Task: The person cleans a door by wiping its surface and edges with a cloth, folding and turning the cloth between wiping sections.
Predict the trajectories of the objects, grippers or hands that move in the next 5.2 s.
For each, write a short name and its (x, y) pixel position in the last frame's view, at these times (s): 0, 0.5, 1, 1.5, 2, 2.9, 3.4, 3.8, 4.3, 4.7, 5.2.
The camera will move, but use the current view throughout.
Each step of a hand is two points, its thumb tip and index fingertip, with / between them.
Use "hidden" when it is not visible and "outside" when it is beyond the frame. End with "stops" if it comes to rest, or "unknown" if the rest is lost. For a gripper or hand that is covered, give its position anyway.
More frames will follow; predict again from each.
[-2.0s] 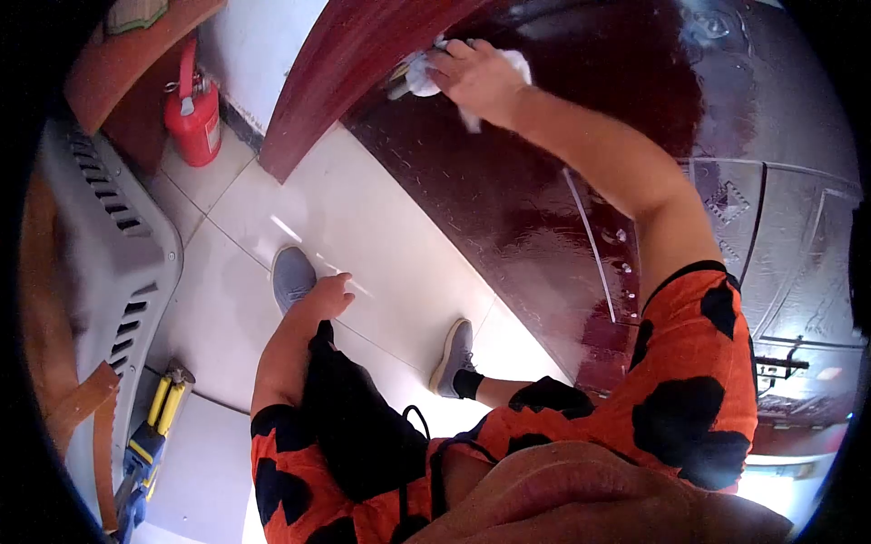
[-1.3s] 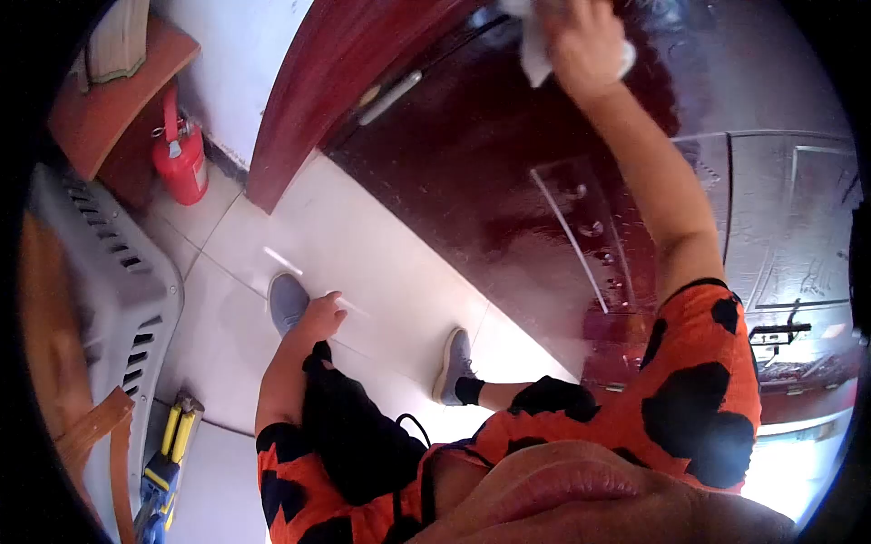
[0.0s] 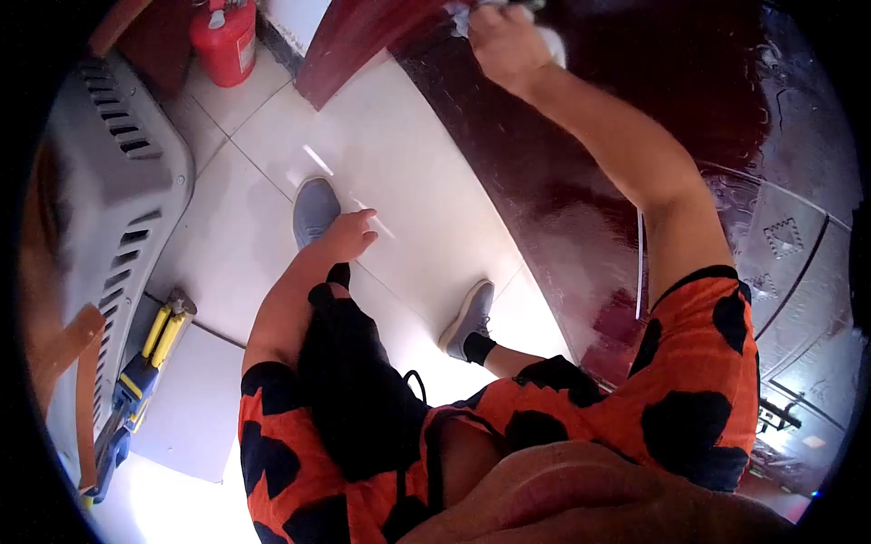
white cleaning cloth: (524, 34) (461, 48) (461, 73) (549, 45) (445, 67) (552, 268) (598, 388) (595, 451) (582, 444) (578, 450) (553, 443)
left hand: (373, 236)/(371, 214) (368, 236)/(368, 213) (371, 238)/(371, 215) (373, 239)/(371, 215) (369, 240)/(369, 215) (367, 230)/(367, 212) (326, 325)/(302, 280) (572, 471)/(591, 444) (571, 485)/(588, 479) (449, 526)/(438, 531) (412, 524)/(391, 528)
right hand: (487, 46)/(483, 32) (426, 71)/(428, 66) (467, 65)/(449, 46) (555, 29)/(562, 11) (458, 81)/(445, 64) (562, 264)/(556, 248) (622, 382)/(617, 365) (610, 443)/(615, 436) (597, 439)/(598, 433) (592, 438)/(597, 436) (572, 431)/(569, 425)

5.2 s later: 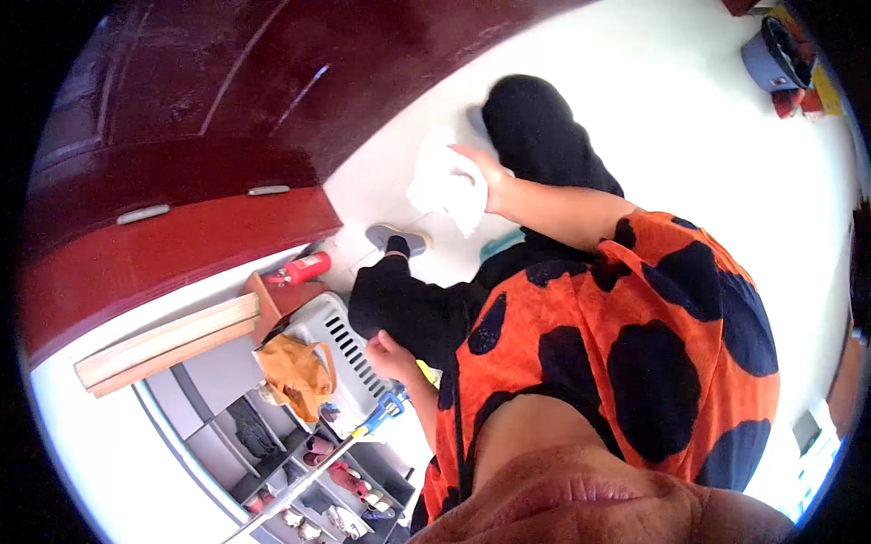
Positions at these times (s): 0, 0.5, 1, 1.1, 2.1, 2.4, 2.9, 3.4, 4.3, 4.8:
white cleaning cloth: (446, 182) (443, 198) (452, 190) (453, 188) (381, 120) (387, 87) (389, 47) (417, 22) (458, 54) (391, 86)
left hand: (381, 332)/(380, 340) (407, 341)/(402, 348) (436, 352)/(435, 362) (434, 361)/(431, 368) (357, 143)/(350, 103) (373, 96)/(367, 72) (368, 106)/(350, 89) (369, 112)/(351, 94) (395, 120)/(385, 90) (393, 126)/(379, 99)
right hand: (449, 149)/(429, 159) (441, 164)/(422, 176) (451, 159)/(433, 168) (451, 160)/(434, 168) (400, 88)/(379, 90) (391, 79)/(385, 73) (387, 51)/(398, 36) (414, 31)/(420, 20) (457, 64)/(468, 61) (387, 87)/(395, 85)

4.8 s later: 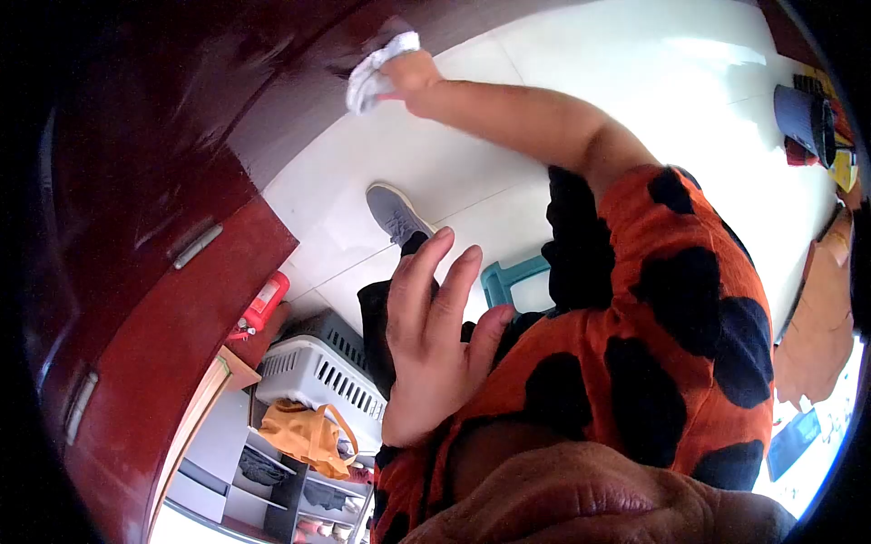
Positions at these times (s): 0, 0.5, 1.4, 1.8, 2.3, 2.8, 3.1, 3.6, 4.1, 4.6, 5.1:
white cleaning cloth: (374, 73) (422, 56) (540, 10) (507, 25) (532, 18) (513, 27) (503, 31) (422, 80) (455, 136) (544, 9) outside
left hand: (501, 310)/(473, 255) (473, 335)/(445, 288) (485, 249)/(443, 208) (492, 225)/(465, 186) (497, 218)/(472, 182) (459, 227)/(440, 193) (456, 242)/(441, 204) (470, 273)/(448, 231) (478, 322)/(453, 294) (443, 368)/(416, 354) (425, 323)/(423, 297)
right hand: (369, 78)/(380, 70) (423, 65)/(433, 60) (529, 17)/(541, 20) (517, 19)/(519, 27) (543, 15)/(546, 14) (592, 3)/(581, 3) (503, 28)/(501, 25) (441, 67)/(414, 61) (492, 108)/(431, 98) (544, 16)/(543, 3) outside

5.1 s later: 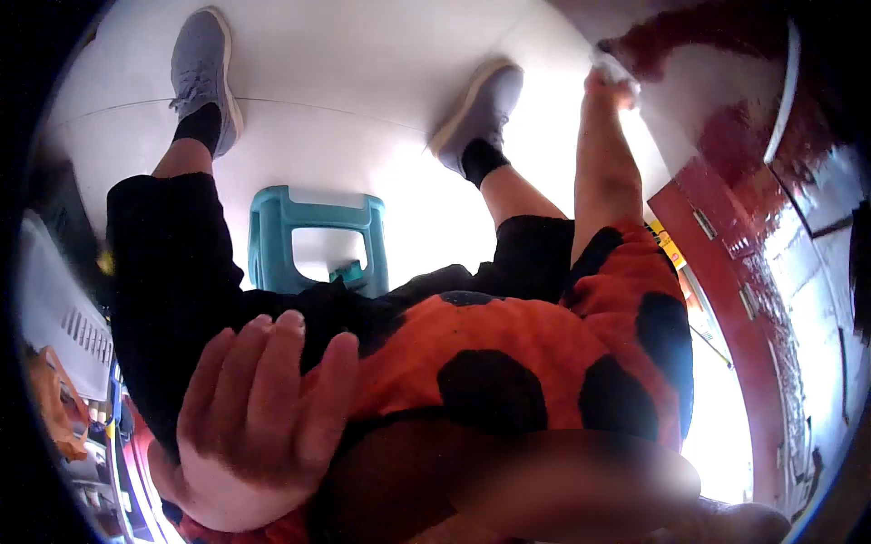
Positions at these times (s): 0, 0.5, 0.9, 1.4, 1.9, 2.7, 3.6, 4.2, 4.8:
white cleaning cloth: (615, 75) (560, 17) outside hidden hidden hidden hidden hidden hidden
left hand: (321, 380)/(344, 337) (239, 409)/(230, 359) (134, 441)/(109, 395) (113, 444)/(90, 390) (101, 449)/(75, 420) unknown
right hand: (630, 89)/(625, 78) (582, 16)/(575, 6) outside unknown

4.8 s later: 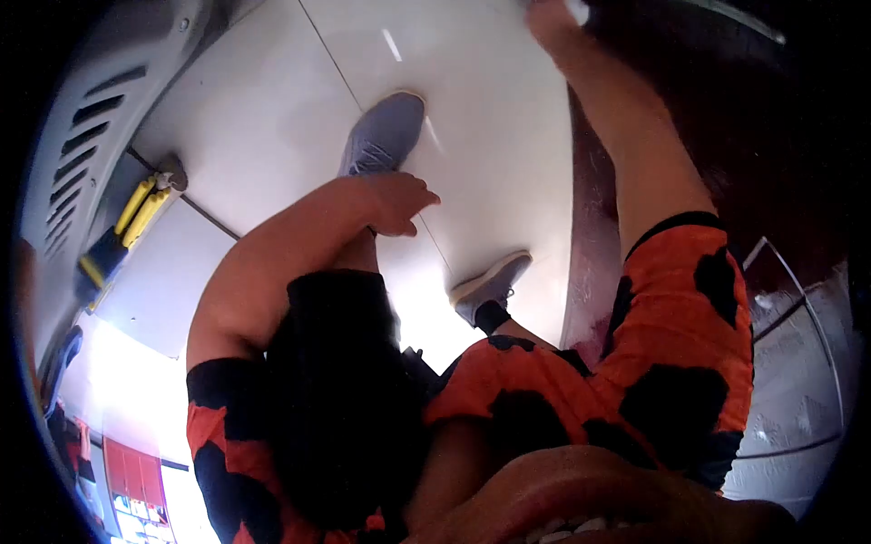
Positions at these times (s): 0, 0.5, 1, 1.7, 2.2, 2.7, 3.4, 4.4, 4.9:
white cleaning cloth: (574, 11) (589, 172) (600, 144) (618, 90) hidden hidden outside outside hidden
left hand: (410, 237)/(435, 202) (411, 235)/(435, 204) (417, 231)/(438, 200) (408, 229)/(432, 198) (405, 232)/(428, 201) (409, 236)/(434, 204) (414, 232)/(438, 201) (412, 220)/(435, 190) (436, 171)/(444, 150)
right hand: (553, 13)/outside (570, 188)/(570, 181) (570, 52)/(569, 43) (581, 93)/(578, 86) outside outside (567, 9)/outside (582, 3)/outside unknown

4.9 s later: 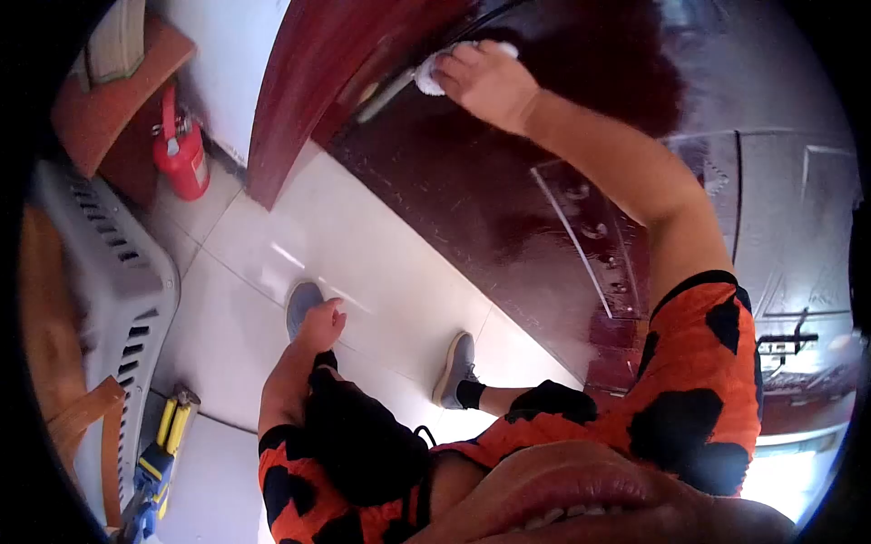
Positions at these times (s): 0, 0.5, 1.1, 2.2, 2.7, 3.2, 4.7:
white cleaning cloth: (449, 68) (478, 20) hidden (811, 279) (749, 243) hidden (556, 441)
left hand: (343, 316)/(340, 301) (342, 321)/(338, 308) (342, 322)/(341, 310) (253, 416)/(245, 410) (337, 459)/(317, 435) unknown
right hand: (463, 87)/(448, 75) (482, 46)/(476, 32) (732, 8)/outside (813, 279)/(816, 275) (749, 253)/(754, 241) unknown

